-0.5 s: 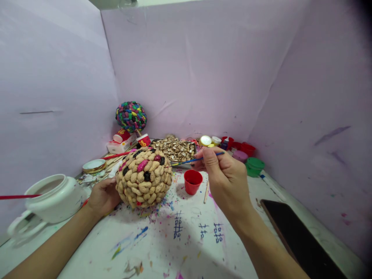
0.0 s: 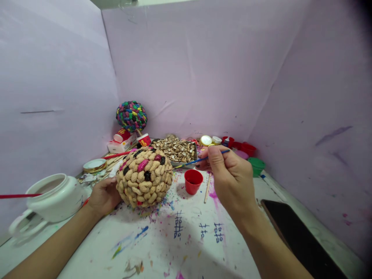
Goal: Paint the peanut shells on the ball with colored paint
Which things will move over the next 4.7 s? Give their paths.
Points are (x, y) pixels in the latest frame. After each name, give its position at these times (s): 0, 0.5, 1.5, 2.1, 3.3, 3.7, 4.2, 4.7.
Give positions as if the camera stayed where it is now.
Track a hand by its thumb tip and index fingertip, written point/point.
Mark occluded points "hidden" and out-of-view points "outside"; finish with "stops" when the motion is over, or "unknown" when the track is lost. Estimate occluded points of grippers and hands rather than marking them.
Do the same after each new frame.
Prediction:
thin blue paintbrush: (201, 160) (195, 164) (194, 163) (192, 166) (193, 166) (195, 163) stops
right hand: (207, 146)/(198, 159) (202, 150)/(194, 165) (202, 151)/(195, 165) (198, 153)/(190, 168) (197, 152)/(192, 167) (200, 150)/(194, 162) (198, 151)/(192, 165) (200, 151)/(195, 161)

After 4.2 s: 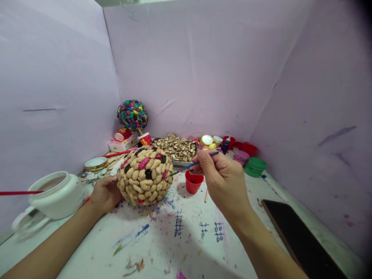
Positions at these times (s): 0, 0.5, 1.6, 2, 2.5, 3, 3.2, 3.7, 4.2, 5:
thin blue paintbrush: (194, 164) (195, 162) (190, 165) (192, 165) (192, 165) (183, 166) (183, 167) (182, 172) (177, 167) (169, 168)
left hand: (119, 179)/(129, 163) (119, 179)/(128, 164) (120, 177)/(129, 165) (120, 177)/(129, 165) (121, 177)/(130, 164) (120, 177)/(132, 165) (120, 177)/(131, 165) (128, 182)/(133, 164) (117, 179)/(122, 163) (124, 185)/(123, 161)
right hand: (197, 151)/(192, 164) (200, 150)/(195, 161) (195, 154)/(189, 165) (196, 152)/(190, 164) (196, 152)/(191, 163) (178, 185)/(180, 163) (170, 192)/(172, 172) (175, 185)/(172, 165) (175, 191)/(170, 168) (171, 194)/(162, 171)

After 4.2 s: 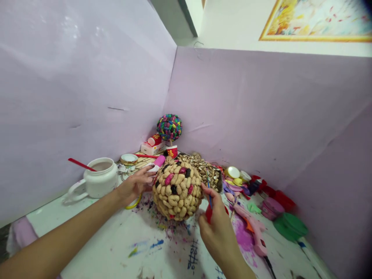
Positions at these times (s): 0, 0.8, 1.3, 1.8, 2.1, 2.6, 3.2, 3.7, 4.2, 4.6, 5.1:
thin blue paintbrush: (209, 191) (203, 190) (243, 190) (226, 205) (227, 205) (253, 200) (226, 202) (222, 204) (224, 202) (221, 200) (222, 203)
left hand: (152, 182)/(157, 167) (163, 191)/(159, 165) (162, 187)/(162, 168) (164, 186)/(164, 170) stops
right hand: (202, 216)/(201, 189) (199, 217)/(195, 190) (235, 193)/(229, 186) (225, 196)/(231, 216) (230, 195)/(231, 209) (257, 196)/(247, 198) (233, 203)/(222, 200) (230, 204)/(220, 206) (231, 203)/(220, 203) (230, 202)/(220, 201) (230, 203)/(222, 205)

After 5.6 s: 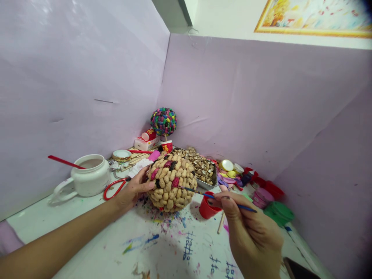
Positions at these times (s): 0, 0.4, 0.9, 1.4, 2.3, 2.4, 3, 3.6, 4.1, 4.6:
partly painted peanut shell ball: (171, 183) (171, 183) (171, 183) (171, 183) (171, 182) (171, 182) (172, 183) (171, 188) (171, 188) (171, 191)
thin blue paintbrush: (216, 198) (214, 199) (210, 201) (209, 202) (214, 200) (216, 198) (231, 196) (219, 198) (220, 197) (271, 193)
left hand: (157, 183)/(159, 166) (157, 183)/(159, 165) (158, 182)/(159, 165) (158, 182)/(159, 165) (158, 182)/(159, 166) (158, 182)/(159, 165) (157, 182)/(158, 166) (148, 189)/(159, 165) (149, 188)/(159, 165) (148, 193)/(160, 166)
right hand: (223, 198)/(214, 198) (222, 200)/(213, 201) (216, 202)/(207, 202) (216, 203)/(207, 201) (222, 199)/(212, 200) (222, 200)/(212, 200) (233, 183)/(235, 200) (221, 190)/(224, 206) (221, 189)/(224, 205) (280, 186)/(266, 191)

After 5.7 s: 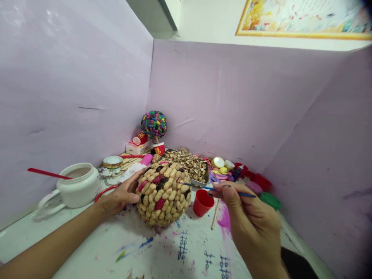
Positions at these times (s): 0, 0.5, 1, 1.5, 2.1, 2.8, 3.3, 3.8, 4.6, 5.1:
thin blue paintbrush: (218, 190) (218, 190) (216, 191) (222, 190) (219, 195) (214, 196) (233, 185) (222, 187) (224, 187) (220, 192)
right hand: (224, 188)/(214, 191) (224, 188)/(214, 191) (224, 189)/(213, 191) (224, 186)/(219, 186) (222, 193)/(217, 196) (213, 185)/(221, 199) (244, 180)/(233, 184) (233, 182)/(223, 188) (232, 182)/(224, 188) (230, 184)/(220, 192)

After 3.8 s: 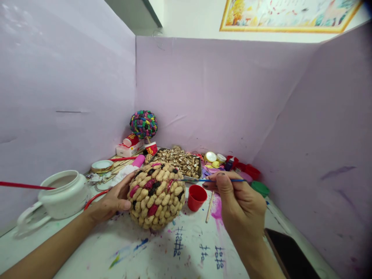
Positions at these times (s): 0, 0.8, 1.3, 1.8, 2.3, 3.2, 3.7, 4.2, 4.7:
thin blue paintbrush: (208, 181) (210, 181) (206, 186) (210, 181) (211, 182) (214, 193) (213, 192) (217, 191) (212, 192)
left hand: (130, 204)/(143, 171) (129, 204)/(143, 171) (130, 203)/(143, 170) (130, 204)/(143, 171) (130, 205)/(144, 171) (131, 218)/(144, 173) stops
right hand: (218, 175)/(209, 182) (218, 175)/(210, 182) (215, 177)/(207, 186) (217, 176)/(210, 181) (218, 179)/(211, 183) (215, 188)/(211, 194) (215, 185)/(211, 189) (217, 185)/(217, 186) (214, 185)/(213, 190)

